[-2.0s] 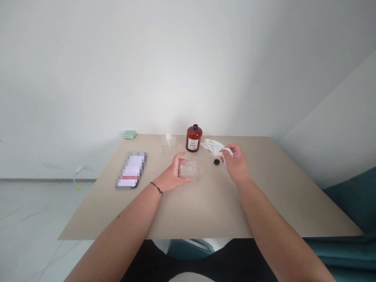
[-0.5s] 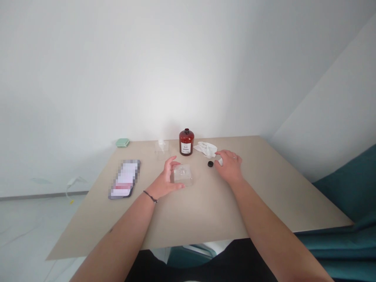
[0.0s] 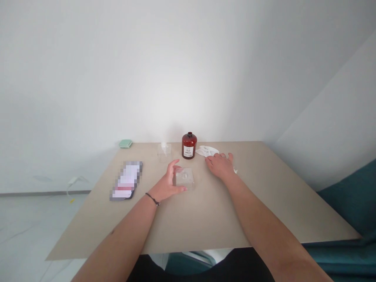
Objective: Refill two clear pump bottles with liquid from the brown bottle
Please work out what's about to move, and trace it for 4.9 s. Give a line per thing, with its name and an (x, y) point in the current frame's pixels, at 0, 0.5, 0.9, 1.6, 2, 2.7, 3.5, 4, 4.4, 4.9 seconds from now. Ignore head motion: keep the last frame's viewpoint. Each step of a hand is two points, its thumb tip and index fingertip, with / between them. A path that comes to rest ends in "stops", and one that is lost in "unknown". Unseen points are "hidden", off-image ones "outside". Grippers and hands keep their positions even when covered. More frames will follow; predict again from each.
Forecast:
white pump head: (212, 155) (213, 152) (192, 158) (184, 167) (184, 170) stops
left hand: (187, 188)/(178, 160) (187, 188)/(179, 160) (187, 188)/(180, 159) (188, 189)/(180, 160) (188, 189)/(179, 159) (187, 188)/(180, 160) (180, 172)/(187, 165) stops
right hand: (208, 158)/(208, 162) (208, 157)/(207, 149) (189, 161)/(187, 157) (182, 171)/(180, 165) (184, 175)/(181, 169) stops

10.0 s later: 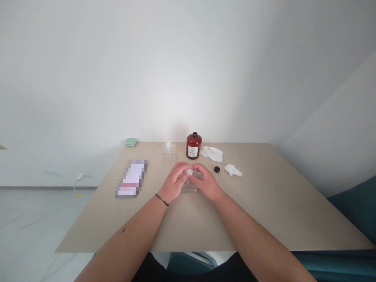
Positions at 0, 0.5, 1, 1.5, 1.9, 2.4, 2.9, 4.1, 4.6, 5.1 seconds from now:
small crumpled white tissue: (233, 170) (233, 170) (233, 170) (233, 170) (233, 170) (233, 170) (233, 170) (233, 170) (229, 168) (200, 175)
left hand: (187, 173)/(193, 167) (187, 173)/(193, 168) (187, 173)/(193, 168) (187, 173)/(193, 168) (187, 173)/(193, 169) (188, 173)/(192, 170) (187, 172)/(191, 168) (191, 191)/(181, 160) (189, 184)/(175, 156) (193, 182)/(181, 162)
right hand: (189, 175)/(189, 168) (190, 175)/(188, 171) (190, 175)/(188, 171) (189, 175)/(188, 170) (188, 175)/(189, 170) (188, 176)/(188, 171) (187, 175)/(183, 170) (210, 164)/(205, 163) (230, 169)/(224, 166) (198, 174)/(193, 171)

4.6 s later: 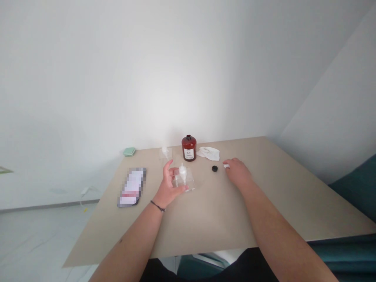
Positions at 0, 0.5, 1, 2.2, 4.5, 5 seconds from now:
clear square bottle: (184, 179) (185, 180) (190, 185) (194, 184) (193, 191) (188, 183)
white pump head: (183, 169) (187, 170) (191, 171) (196, 170) (192, 179) (183, 170)
small crumpled white tissue: (227, 166) (196, 176) (198, 173) (201, 169) (201, 182) (198, 176)
left hand: (187, 186)/(172, 161) (190, 184)/(177, 165) (191, 186)/(184, 173) (195, 187)/(192, 171) (191, 195)/(190, 172) (185, 183)/(184, 168)
right hand: (228, 167)/(222, 164) (194, 175)/(189, 174) (196, 171)/(192, 169) (201, 170)/(193, 165) (192, 177)/(187, 177) (198, 170)/(192, 167)

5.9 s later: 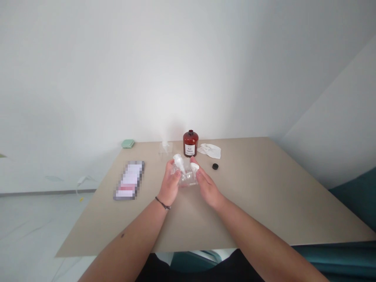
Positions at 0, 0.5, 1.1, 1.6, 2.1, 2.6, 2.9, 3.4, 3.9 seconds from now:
clear square bottle: (186, 174) (185, 174) (182, 169) (179, 168) (187, 174) (192, 185) (194, 185) (191, 178) (195, 180)
white pump head: (177, 160) (181, 160) (174, 157) (170, 155) (181, 161) (192, 172) (193, 173) (192, 168) (199, 170)
small crumpled white tissue: (194, 168) (195, 165) (183, 169) (186, 169) (195, 165) (194, 165) (193, 165) (187, 162) (189, 166)
left hand: (179, 169)/(178, 161) (185, 169)/(178, 161) (169, 169)/(174, 159) (174, 164)/(171, 159) (187, 175)/(180, 163) (190, 191)/(189, 168) (192, 192)/(190, 169) (194, 183)/(188, 166) (198, 190)/(187, 159)
right hand: (196, 171)/(191, 158) (195, 168)/(192, 157) (178, 186)/(173, 167) (186, 179)/(177, 167) (197, 166)/(191, 158) (196, 169)/(194, 169) (198, 163)/(192, 170) (201, 172)/(199, 159) (196, 175)/(194, 169)

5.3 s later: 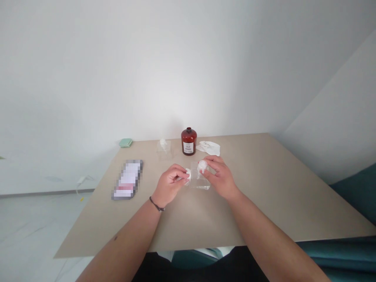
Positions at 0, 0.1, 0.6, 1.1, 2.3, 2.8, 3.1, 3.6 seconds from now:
clear square bottle: (201, 176) (201, 176) (203, 173) (196, 179) (193, 165) (177, 150) (174, 151) (173, 148)
white pump head: (203, 165) (204, 165) (210, 161) (200, 168) (194, 153) (173, 140) stops
right hand: (199, 168)/(198, 167) (201, 167)/(199, 166) (207, 165)/(204, 163) (196, 172)/(195, 170) (193, 157)/(192, 155) (175, 142)/(178, 144) (171, 144)/(175, 143) (173, 141)/(174, 140)

